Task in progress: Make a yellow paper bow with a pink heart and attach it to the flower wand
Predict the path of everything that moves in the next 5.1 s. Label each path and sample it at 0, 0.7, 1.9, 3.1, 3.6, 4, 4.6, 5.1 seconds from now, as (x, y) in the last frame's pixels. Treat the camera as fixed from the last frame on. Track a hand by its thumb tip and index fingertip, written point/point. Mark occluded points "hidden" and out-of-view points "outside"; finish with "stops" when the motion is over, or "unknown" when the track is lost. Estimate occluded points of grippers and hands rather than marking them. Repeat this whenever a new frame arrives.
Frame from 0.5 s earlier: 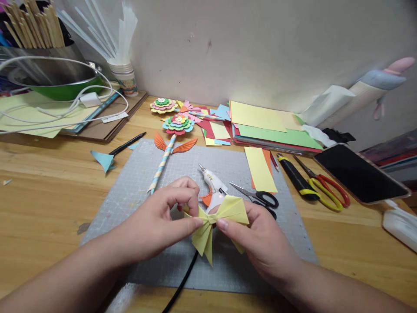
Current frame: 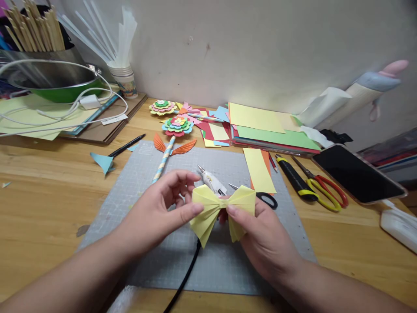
yellow paper bow: (222, 210) (216, 214) (203, 213) (202, 204) (186, 202) (184, 208) (180, 196) (210, 196)
left hand: (206, 205)/(202, 189) (211, 207)/(195, 216) (208, 208)/(200, 210) (211, 218)/(221, 197) (210, 201)/(208, 195) (212, 208)/(208, 201) (195, 187)/(199, 189) (201, 236)/(214, 193)
right hand: (226, 207)/(221, 202) (217, 211)/(214, 206) (224, 207)/(229, 195) (230, 202)/(233, 207) (215, 211)/(216, 210) (214, 218)/(218, 225) (204, 231)/(212, 197) (249, 192)/(247, 196)

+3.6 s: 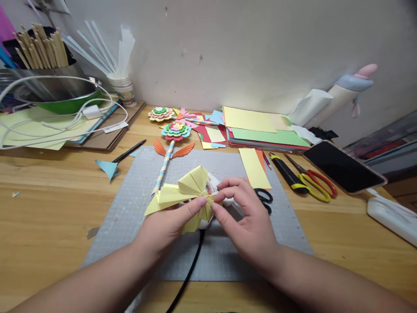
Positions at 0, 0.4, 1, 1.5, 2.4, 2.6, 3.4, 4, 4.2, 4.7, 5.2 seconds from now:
yellow paper bow: (189, 198) (188, 204) (184, 194) (210, 190) (197, 257) (213, 244) (169, 208) (175, 211) (176, 212) (172, 211) (172, 220)
white hot glue gun: (212, 183) (212, 183) (212, 183) (212, 183) (212, 183) (212, 183) (229, 164) (234, 170) (237, 179) (229, 186) (231, 194)
left hand: (210, 195)/(209, 191) (212, 201)/(208, 197) (197, 185)/(200, 186) (204, 221)/(214, 187) (204, 221)/(222, 232) (198, 210)/(206, 216) (178, 169)/(174, 173) (190, 175)/(181, 178) (192, 175)/(185, 179) (187, 170)/(182, 179) (182, 175)/(181, 179)
right hand: (215, 205)/(216, 204) (215, 210)/(218, 216) (207, 223)/(212, 192) (243, 185)/(242, 189) (212, 227)/(208, 220) (215, 200)/(210, 199) (233, 181)/(227, 175) (234, 174)/(221, 180) (224, 188)/(217, 188) (220, 199)/(212, 197) (218, 207)/(212, 204)

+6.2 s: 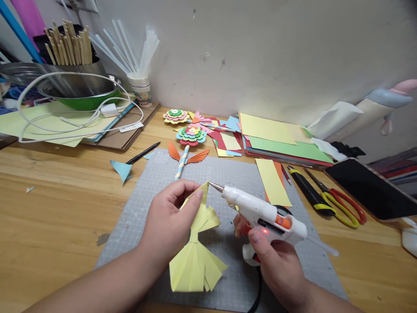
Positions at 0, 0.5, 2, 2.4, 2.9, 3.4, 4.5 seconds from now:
yellow paper bow: (195, 246) (195, 243) (236, 245) (230, 235) (227, 223) (229, 230) (232, 233)
white hot glue gun: (262, 217) (262, 213) (237, 192) stops
left hand: (205, 191)/(204, 197) (205, 192)/(208, 194) (211, 189)/(230, 200) (230, 228)/(227, 231) (229, 218)/(224, 221) (237, 229)/(234, 229) (238, 234)/(228, 238)
right hand: (249, 228)/(241, 234) (249, 224)/(239, 223) (282, 229)/(278, 234) (262, 256)/(261, 263) (243, 235)/(247, 242) (247, 229)/(254, 236) (245, 230)/(257, 239)

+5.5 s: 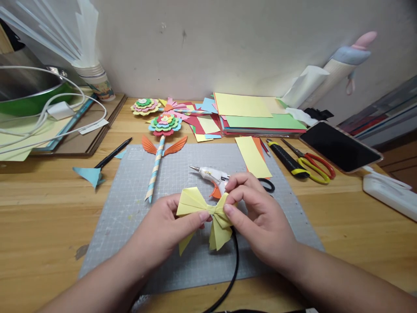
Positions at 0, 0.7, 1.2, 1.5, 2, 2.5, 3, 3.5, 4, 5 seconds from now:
yellow paper bow: (207, 216) (209, 214) (203, 208) (203, 207) (205, 205) (201, 205) (204, 196) (174, 170) (203, 196) (203, 199)
white hot glue gun: (214, 177) (214, 177) (214, 177) (214, 177) (214, 177) (214, 177) (214, 177) (224, 184) (235, 162) (198, 198)
left hand: (213, 213)/(212, 213) (212, 212)/(210, 214) (205, 203)/(203, 209) (206, 201)/(204, 203) (208, 205)/(201, 213) (205, 204)/(195, 207) (191, 188)/(187, 194) (158, 169)/(151, 163) (189, 191)/(183, 181) (193, 224)/(187, 222)
right hand: (227, 205)/(230, 214) (224, 209)/(227, 213) (231, 204)/(233, 181) (221, 204)/(219, 212) (229, 203)/(217, 212) (226, 208)/(213, 202) (230, 195)/(216, 176) (216, 210)/(216, 214) (228, 214)/(222, 205) (229, 252)/(217, 250)

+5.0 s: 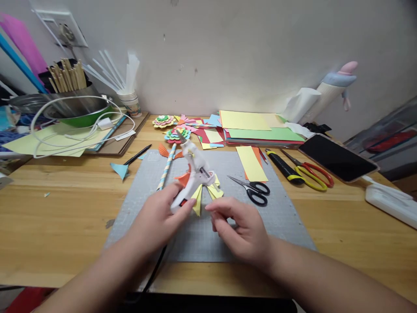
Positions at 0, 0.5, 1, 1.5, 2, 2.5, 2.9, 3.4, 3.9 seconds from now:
yellow paper bow: (207, 191) (207, 191) (207, 191) (207, 191) (202, 189) (205, 189) (203, 194) (206, 202) (206, 203)
white hot glue gun: (195, 176) (134, 177) (66, 179) stops
yellow paper strip: (251, 163) (251, 163) (251, 163) (251, 163) (251, 163) (251, 163) (251, 163) (251, 163) (240, 158)
orange paper strip: (257, 156) (257, 156) (257, 156) (257, 156) (257, 156) (257, 156) (257, 156) (257, 156) (246, 151)
right hand: (216, 219)/(206, 213) (214, 218)/(204, 213) (209, 213)/(200, 210) (223, 184)/(221, 176) (212, 191)/(210, 177) (210, 185)/(210, 180) (212, 182)/(209, 184) (231, 167)/(230, 165) (240, 168)/(249, 158)

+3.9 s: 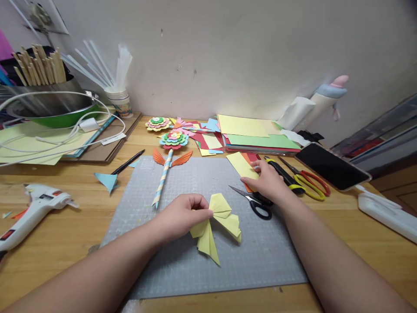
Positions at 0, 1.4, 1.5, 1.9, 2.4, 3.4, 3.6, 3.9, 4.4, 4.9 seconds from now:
yellow paper strip: (242, 167) (239, 181) stops
orange paper strip: (248, 159) (236, 167) stops
small pink paper piece: hidden hidden hidden hidden hidden (249, 167) (253, 153) (267, 143) (264, 151) (251, 156)
right hand: (243, 177)/(251, 167) (242, 159)/(243, 165) (243, 160)/(243, 165) (241, 162)/(240, 160) (244, 155)/(245, 159) (251, 153)/(254, 159) (254, 154)/(257, 153) (276, 144)/(275, 142) (272, 155)/(271, 155) (261, 159)/(257, 161)

